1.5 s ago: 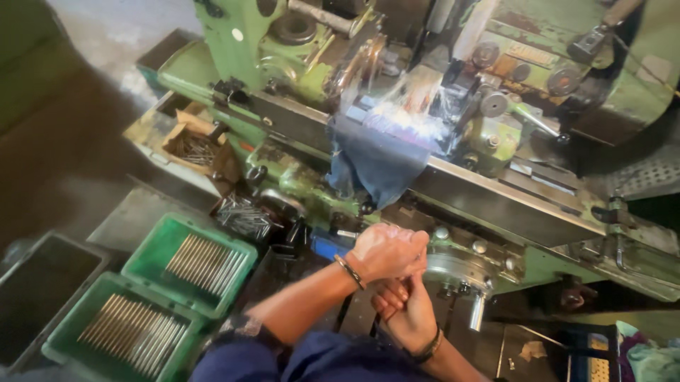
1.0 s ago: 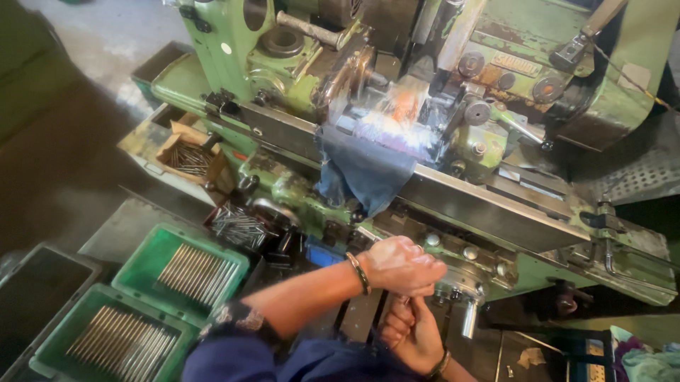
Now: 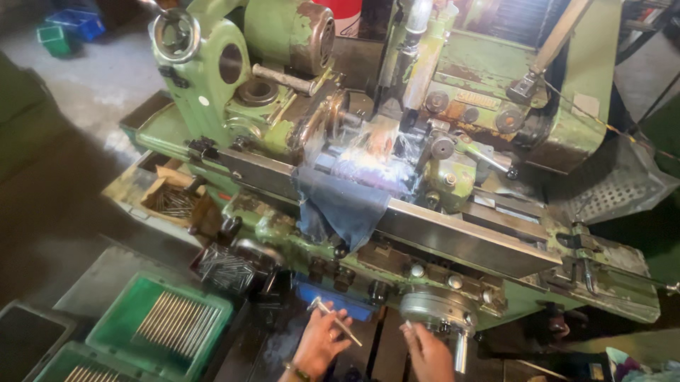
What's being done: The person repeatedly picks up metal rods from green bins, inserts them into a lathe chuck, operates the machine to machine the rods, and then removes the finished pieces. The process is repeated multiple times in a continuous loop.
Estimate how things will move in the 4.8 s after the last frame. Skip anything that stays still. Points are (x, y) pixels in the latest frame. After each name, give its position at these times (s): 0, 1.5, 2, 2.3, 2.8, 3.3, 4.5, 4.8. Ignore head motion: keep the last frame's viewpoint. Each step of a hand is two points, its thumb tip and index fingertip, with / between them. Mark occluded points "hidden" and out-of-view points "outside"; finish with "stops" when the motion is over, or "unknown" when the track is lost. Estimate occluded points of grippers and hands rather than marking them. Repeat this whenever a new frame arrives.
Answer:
steel rod: (340, 325) (396, 122) (389, 146) (388, 146) (388, 143) (387, 141) (378, 152) (378, 151)
small metal drive dog clamp: (316, 305) (370, 80) (364, 116) (364, 115) (363, 110) (361, 107) (351, 121) (352, 120)
metal lever with black ball knob: (488, 159) (470, 156) (475, 165) (474, 165) (473, 165) (471, 165) (463, 171) (463, 171)
left hand: (331, 313)/(330, 305) (391, 113)/(390, 115) (383, 138)/(385, 145) (384, 140)/(386, 145) (385, 137)/(386, 142) (382, 135)/(383, 140) (372, 145)/(371, 150) (372, 145)/(371, 150)
right hand: (409, 332)/(407, 326) (482, 159)/(487, 159) (485, 173)/(491, 172) (485, 174)/(491, 174) (484, 173)/(488, 175) (483, 173)/(487, 175) (474, 181)/(480, 185) (474, 181)/(480, 185)

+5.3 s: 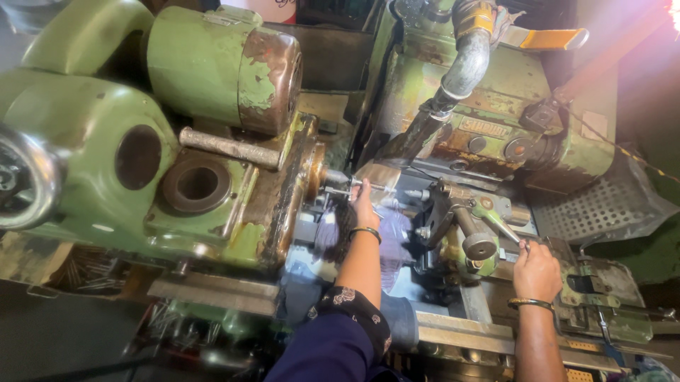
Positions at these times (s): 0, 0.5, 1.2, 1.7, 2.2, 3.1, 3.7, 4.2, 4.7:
steel rod: (372, 212) (374, 206) (375, 205) (456, 243) outside outside outside outside outside
metal lever with black ball knob: (504, 228) (507, 226) (535, 229) stops
left hand: (366, 178)/(366, 180) (364, 179)/(366, 178) (365, 171)/(363, 173) (447, 210)/(444, 195) outside outside outside outside outside
right hand: (523, 243)/(528, 245) (521, 244)/(525, 248) (589, 280)/(580, 269) (524, 362)/(518, 357) (495, 358)/(497, 357) outside outside outside outside

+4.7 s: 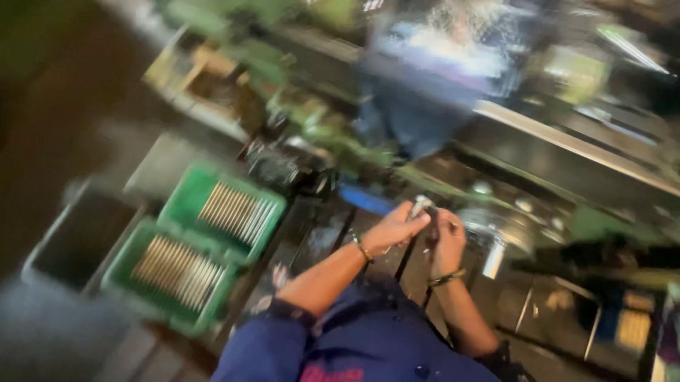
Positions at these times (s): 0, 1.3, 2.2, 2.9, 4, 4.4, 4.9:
steel rod: (411, 218) (214, 186) stops
steel rod: hidden hidden (158, 219) (346, 184) (420, 189) (410, 234) (417, 249)
small metal drive dog clamp: (422, 203) (319, 197) (288, 185) (354, 178) (426, 183) (429, 202) (436, 214)
left hand: (425, 218)/(419, 220) (211, 184)/(204, 173) (166, 207)/(159, 202) (340, 163)/(362, 167) (420, 158)/(428, 187) (415, 173)/(432, 202) (423, 188)/(435, 220)
right hand: (444, 213)/(440, 211) (334, 199)/(332, 201) (303, 187)/(302, 187) (370, 188)/(370, 182) (473, 219)/(451, 224) (454, 222)/(460, 214) (457, 227)/(467, 222)

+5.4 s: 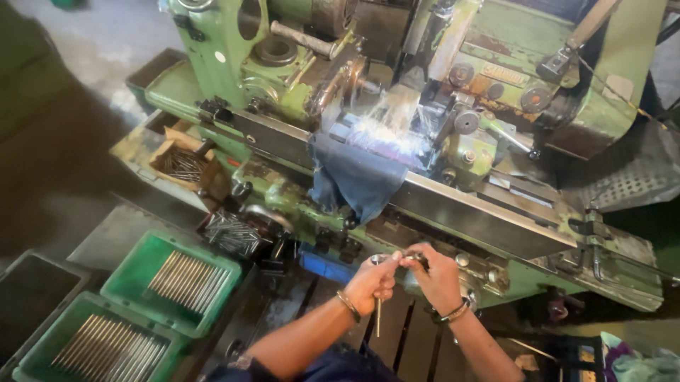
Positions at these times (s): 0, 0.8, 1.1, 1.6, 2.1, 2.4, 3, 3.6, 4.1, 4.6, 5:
steel rod: (397, 98) (397, 98) (397, 98) (397, 98) (397, 98) (397, 98) (397, 119) (399, 121) hidden hidden hidden
steel rod: (378, 302) (394, 286) (392, 295) (413, 151) (405, 113) (404, 117) (410, 114) (410, 116) (406, 121) (397, 122) (396, 123)
small metal drive dog clamp: (378, 260) (389, 251) (377, 274) (397, 133) (390, 105) (388, 111) (390, 106) (391, 106) (386, 112) (380, 114) (380, 115)
metal lever with black ball knob: (511, 139) (511, 139) (511, 139) (511, 139) (495, 141) (497, 145) (495, 149) (496, 148) (489, 150) stops
left hand: (397, 255)/(389, 266) (409, 248)/(400, 253) (378, 264)/(381, 266) (412, 151)/(410, 148) (403, 102)/(405, 114) (402, 111)/(403, 121) (403, 107)/(403, 115) (402, 108)/(403, 115) (399, 111)/(399, 117) (390, 112)/(388, 119) (390, 113)/(388, 118)
right hand: (403, 259)/(409, 249) (417, 249)/(425, 247) (474, 245)/(474, 248) (537, 188)/(529, 182) (509, 149)/(514, 158) (510, 154)/(515, 162) (508, 156)/(514, 162) (508, 156)/(514, 165) (499, 158)/(505, 170) stops

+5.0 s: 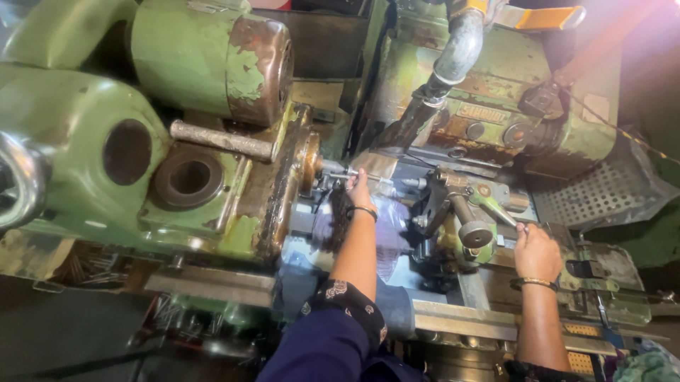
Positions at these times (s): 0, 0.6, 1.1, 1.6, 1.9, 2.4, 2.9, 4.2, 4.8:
steel rod: hidden (371, 201) (378, 213) (597, 360) outside outside outside outside outside
steel rod: (371, 177) (374, 176) (370, 178) (400, 183) (400, 183) (400, 183) (400, 183) hidden hidden
small metal drive dog clamp: hidden hidden hidden (651, 353) outside outside outside outside outside
metal lever with black ball knob: (503, 213) (502, 212) (531, 211) stops
left hand: (361, 166)/(357, 168) (359, 172)/(360, 170) (349, 172)/(347, 175) (551, 337)/(550, 326) outside outside outside outside outside
right hand: (518, 228)/(524, 234) (518, 228)/(523, 236) (593, 264)/(582, 253) (533, 351)/(532, 345) (505, 343)/(506, 333) (494, 362)/(484, 357) outside outside outside

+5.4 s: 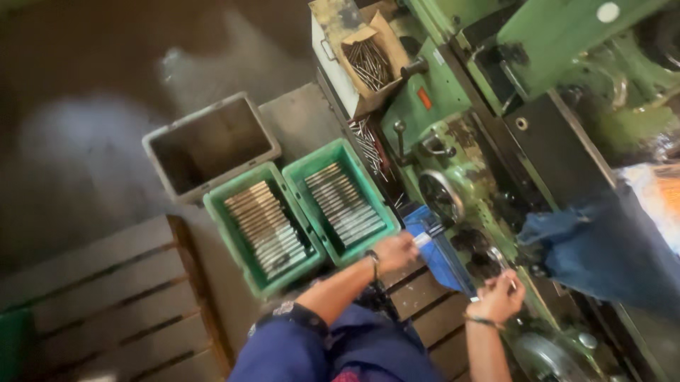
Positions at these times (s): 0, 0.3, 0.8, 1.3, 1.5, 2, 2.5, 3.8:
steel rod: (412, 244) (338, 179) (328, 167) (329, 176) stops
steel rod: hidden hidden hidden hidden hidden (273, 229) (469, 308) outside
small metal drive dog clamp: (493, 258) (476, 266) (453, 251) (439, 236) (446, 251) (469, 291) (539, 323) outside
left hand: (411, 249)/(407, 245) (343, 183)/(345, 184) (333, 181)/(332, 169) (282, 200)/(281, 190) (280, 207)/(276, 200) (280, 221)/(276, 216) (489, 282)/(497, 292) outside
right hand: (504, 273)/(506, 274) (491, 281)/(492, 281) (470, 263)/(469, 264) (458, 246)/(457, 247) (465, 263)/(464, 263) (490, 306)/(487, 305) (566, 347)/(561, 342) outside

